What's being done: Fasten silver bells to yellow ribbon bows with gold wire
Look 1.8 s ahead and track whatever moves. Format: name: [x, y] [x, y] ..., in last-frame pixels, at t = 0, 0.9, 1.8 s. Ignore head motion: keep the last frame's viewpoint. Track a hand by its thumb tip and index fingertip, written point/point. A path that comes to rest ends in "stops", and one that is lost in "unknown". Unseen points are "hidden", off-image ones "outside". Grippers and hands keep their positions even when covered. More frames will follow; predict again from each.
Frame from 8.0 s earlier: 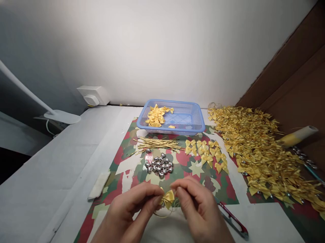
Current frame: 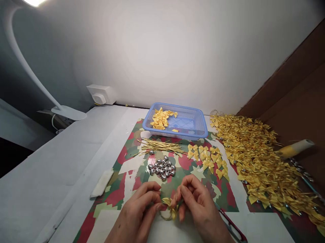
yellow ribbon bow with silver bell and gold wire: [170, 207] [171, 212] [170, 218]
left hand: [161, 200]/[161, 217] [170, 207]/[165, 202] [175, 210]/[172, 228]
right hand: [180, 183]/[179, 194] [186, 185]/[182, 197] [204, 172]/[201, 184]

